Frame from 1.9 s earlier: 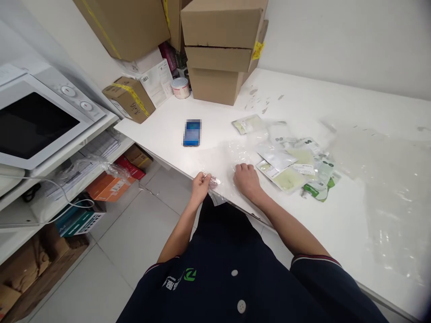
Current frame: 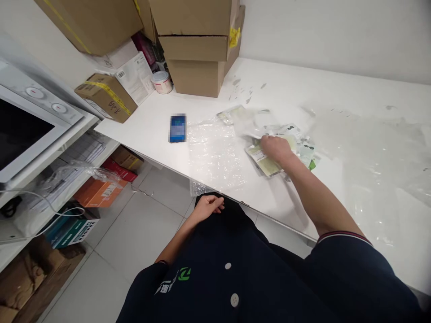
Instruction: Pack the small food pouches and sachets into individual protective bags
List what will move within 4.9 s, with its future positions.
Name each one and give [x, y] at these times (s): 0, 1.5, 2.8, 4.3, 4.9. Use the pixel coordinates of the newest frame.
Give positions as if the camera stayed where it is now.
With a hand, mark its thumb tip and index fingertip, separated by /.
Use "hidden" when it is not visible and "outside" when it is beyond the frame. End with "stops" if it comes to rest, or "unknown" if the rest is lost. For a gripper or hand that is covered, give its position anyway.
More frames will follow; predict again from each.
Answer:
clear plastic protective bag: [214, 159] [212, 153] [204, 151] [216, 165] [214, 160]
green and silver foil sachet: [255, 135] [213, 176] [206, 162] [216, 176] [213, 160]
left hand: [223, 198]/[223, 206] [201, 193]/[200, 190] [190, 164]/[192, 167] [200, 181]/[205, 177] [200, 167]/[198, 170]
right hand: [264, 143]/[264, 143] [215, 165]/[217, 170] [220, 152]/[223, 156] [241, 179]/[231, 170] [238, 157]/[237, 159]

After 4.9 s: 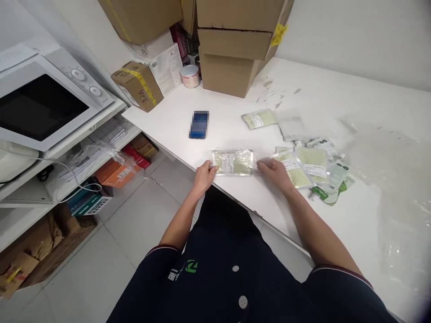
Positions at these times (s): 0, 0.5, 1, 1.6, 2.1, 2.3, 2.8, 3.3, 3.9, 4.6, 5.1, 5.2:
clear plastic protective bag: [233, 162] [233, 161] [235, 157] [239, 165] [238, 165] [238, 167] [234, 164] [230, 136] stops
green and silver foil sachet: [233, 162] [233, 161] [233, 160] [237, 167] [237, 169] [237, 169] [234, 165] [230, 136] stops
clear plastic protective bag: [292, 127] [292, 127] [292, 127] [292, 127] [292, 127] [292, 127] [292, 127] [292, 127] [320, 107] [257, 156] [251, 168] [251, 167]
left hand: [217, 166]/[215, 169] [217, 160]/[215, 162] [219, 166]/[222, 154] [238, 148]/[231, 152] unknown
right hand: [259, 163]/[257, 165] [257, 159]/[256, 163] [234, 168]/[234, 157] [241, 164]/[245, 157] [251, 152]/[248, 144] [249, 155]/[250, 141] [245, 152]/[246, 152] [239, 128]/[244, 125] [347, 113]/[341, 117] [308, 135]/[303, 140] [296, 189]/[290, 171] [296, 185]/[288, 170]

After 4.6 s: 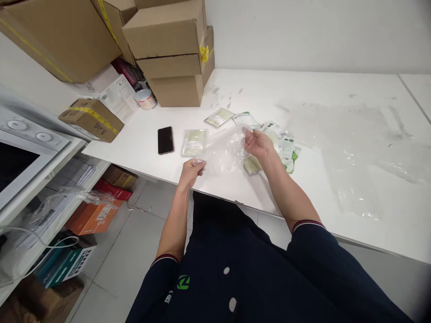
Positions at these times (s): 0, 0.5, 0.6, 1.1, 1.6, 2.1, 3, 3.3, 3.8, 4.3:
clear plastic protective bag: [222, 154] [221, 165] [221, 165] [220, 167] [221, 160] [223, 163] [224, 157] stops
green and silver foil sachet: [252, 163] [251, 162] [250, 162] [240, 171] [217, 176] [244, 130] [224, 180] [224, 182] [226, 180] [225, 170]
left hand: [207, 162]/[203, 164] [206, 171]/[196, 163] [207, 171]/[197, 162] [207, 173]/[197, 163] [206, 175]/[197, 163] [208, 178]/[202, 167] [205, 193]/[205, 189] [205, 192]/[207, 191] [209, 185]/[210, 186] [210, 156]/[210, 155]
right hand: [253, 126]/[251, 131] [261, 171]/[253, 158] [261, 168]/[251, 158] [255, 171]/[241, 165] [236, 183]/[224, 177] [258, 140]/[252, 133] [232, 176]/[233, 179] [234, 177]/[241, 186] [247, 190]/[240, 181] [239, 162]/[242, 169]

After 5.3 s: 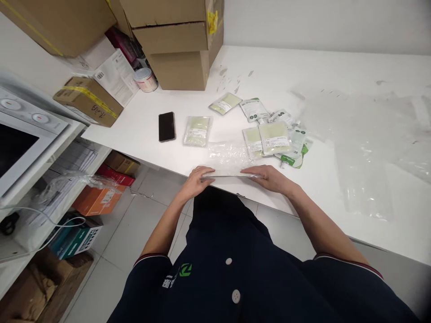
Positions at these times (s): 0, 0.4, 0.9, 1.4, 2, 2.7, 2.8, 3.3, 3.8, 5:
clear plastic protective bag: [228, 160] [228, 156] [229, 157] [229, 164] [226, 168] [225, 167] [224, 162] [228, 166] [227, 169] [215, 141]
green and silver foil sachet: [228, 174] [228, 157] [229, 157] [229, 164] [226, 168] [225, 167] [224, 162] [228, 167] [227, 170] [215, 141]
left hand: [211, 178]/[214, 171] [211, 158]/[207, 165] [214, 157]/[211, 162] [213, 166]/[210, 172] [213, 170]/[208, 172] [227, 162]/[213, 163] [224, 160]/[213, 163] [221, 153]/[222, 148] [223, 155]/[222, 144] [199, 132]/[201, 128]
right hand: [249, 177]/[241, 172] [250, 154]/[248, 159] [249, 153]/[250, 156] [248, 157]/[249, 161] [244, 159]/[246, 162] [254, 154]/[258, 151] [254, 154]/[255, 153] [239, 153]/[242, 152] [235, 154]/[235, 146] [226, 129]/[226, 134]

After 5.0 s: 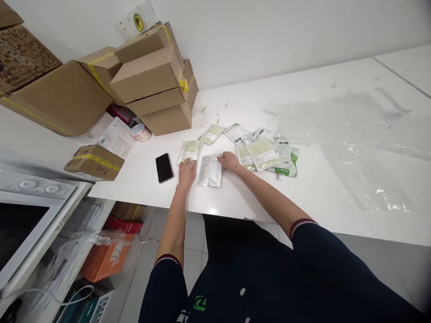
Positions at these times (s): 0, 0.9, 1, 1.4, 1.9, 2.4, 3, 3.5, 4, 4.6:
clear plastic protective bag: [211, 170] [201, 158] stops
green and silver foil sachet: [211, 170] [201, 158] stops
clear plastic protective bag: hidden [339, 144] [344, 136] [294, 116] [230, 173] [218, 198] [193, 142] [223, 180] [223, 183] [225, 186]
green and silver foil sachet: [263, 153] [263, 153] [263, 153] [263, 153] [263, 153] [263, 153] [261, 153] [272, 138] [221, 190] [222, 198]
left hand: [195, 165]/[196, 161] [209, 168]/[208, 160] [209, 167]/[207, 159] [216, 165]/[211, 156] [203, 176]/[223, 171] [200, 189]/[216, 180] [183, 173]/[187, 168] [225, 211]/[226, 197] [215, 214]/[216, 212] [216, 216]/[218, 213]
right hand: [218, 157]/[219, 161] [319, 137]/[322, 131] [341, 121]/[336, 125] [312, 111]/[301, 123] [251, 158]/[247, 160] [239, 179]/[234, 179] [263, 169]/[258, 151] [284, 149]/[280, 143] [226, 180]/[232, 186] [241, 182]/[238, 179]

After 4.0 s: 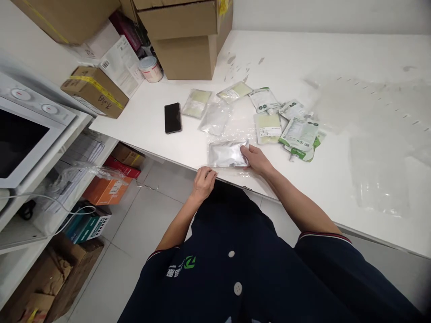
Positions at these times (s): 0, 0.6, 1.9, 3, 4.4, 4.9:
clear plastic protective bag: [232, 148] [234, 151] [232, 140] [221, 149] [234, 158] [238, 156]
green and silver foil sachet: [228, 154] [227, 163] [228, 152] [220, 150] [233, 162] [237, 160]
left hand: [216, 175]/[217, 174] [217, 176]/[219, 175] [214, 140]/[215, 131] [211, 154]/[204, 150] [230, 141]/[224, 142] [233, 140]/[235, 129]
right hand: [237, 145]/[240, 154] [252, 151]/[249, 148] [243, 160]/[243, 141] [239, 136]/[238, 125] [239, 162]/[238, 157] [247, 138]/[244, 130]

